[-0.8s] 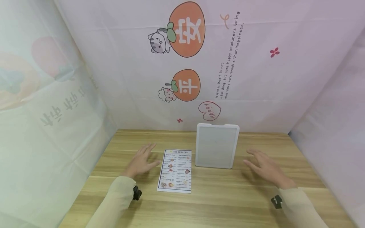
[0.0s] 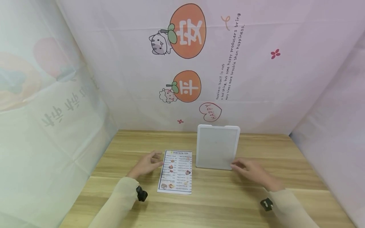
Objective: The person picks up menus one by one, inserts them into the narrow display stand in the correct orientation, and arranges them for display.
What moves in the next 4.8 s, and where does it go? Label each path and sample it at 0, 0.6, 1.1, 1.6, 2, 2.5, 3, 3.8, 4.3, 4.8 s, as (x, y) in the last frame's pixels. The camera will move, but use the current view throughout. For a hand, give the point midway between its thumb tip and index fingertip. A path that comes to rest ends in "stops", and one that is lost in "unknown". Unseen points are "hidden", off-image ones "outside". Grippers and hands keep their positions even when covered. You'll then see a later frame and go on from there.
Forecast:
printed dim sum menu sheet: (176, 172) (176, 172) (176, 172) (176, 172) (176, 172) (176, 171) (176, 170) (175, 165) (175, 160) (179, 152)
left hand: (166, 158) (167, 160) (165, 163) (165, 164) (166, 165) (167, 165) (168, 165) (165, 160) (165, 156) (168, 152)
right hand: (235, 165) (218, 168) (207, 166) (199, 166) (196, 168) (194, 167) (195, 168) (194, 166) (192, 162) (196, 155)

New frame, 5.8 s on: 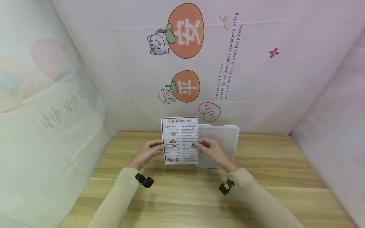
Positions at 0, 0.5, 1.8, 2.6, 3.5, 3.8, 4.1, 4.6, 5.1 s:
printed dim sum menu sheet: (181, 141) (185, 132) (209, 106) (223, 98) (228, 100) (229, 100) (228, 100) (225, 100) (223, 101)
left hand: (170, 144) (174, 133) (195, 109) (207, 101) (212, 103) (212, 103) (212, 103) (210, 103) (207, 104)
right hand: (199, 145) (204, 135) (229, 109) (243, 100) (249, 101) (249, 102) (249, 102) (246, 102) (243, 103)

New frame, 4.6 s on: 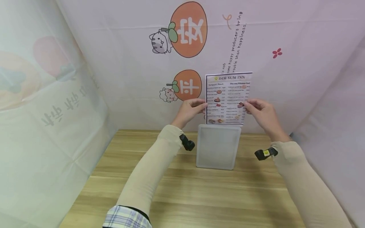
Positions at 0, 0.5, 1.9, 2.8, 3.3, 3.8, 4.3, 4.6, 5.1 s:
printed dim sum menu sheet: (227, 100) (224, 101) (223, 106) (223, 111) (222, 115) (222, 118) (221, 120) stops
left hand: (211, 103) (209, 104) (207, 107) (208, 112) (208, 116) (208, 118) (207, 121) stops
right hand: (248, 103) (245, 103) (242, 108) (243, 114) (241, 118) (241, 121) (240, 124) stops

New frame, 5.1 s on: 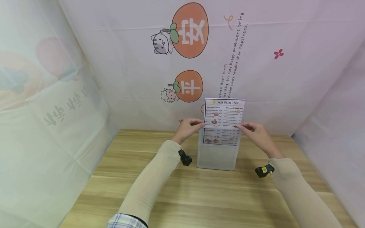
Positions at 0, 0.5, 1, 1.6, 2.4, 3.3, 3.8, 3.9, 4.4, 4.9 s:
printed dim sum menu sheet: (222, 123) (222, 123) (222, 122) (222, 123) (222, 126) (221, 131) stops
right hand: (242, 126) (242, 127) (244, 121) (244, 118) (244, 123) (242, 126) (242, 126) (242, 126) (243, 125) (244, 120)

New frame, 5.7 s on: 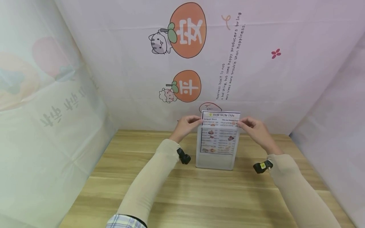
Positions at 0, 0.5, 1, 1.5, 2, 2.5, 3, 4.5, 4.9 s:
printed dim sum menu sheet: (218, 134) (219, 136) (219, 137) (219, 137) (218, 137) (218, 138) (218, 140) (219, 143) (218, 144)

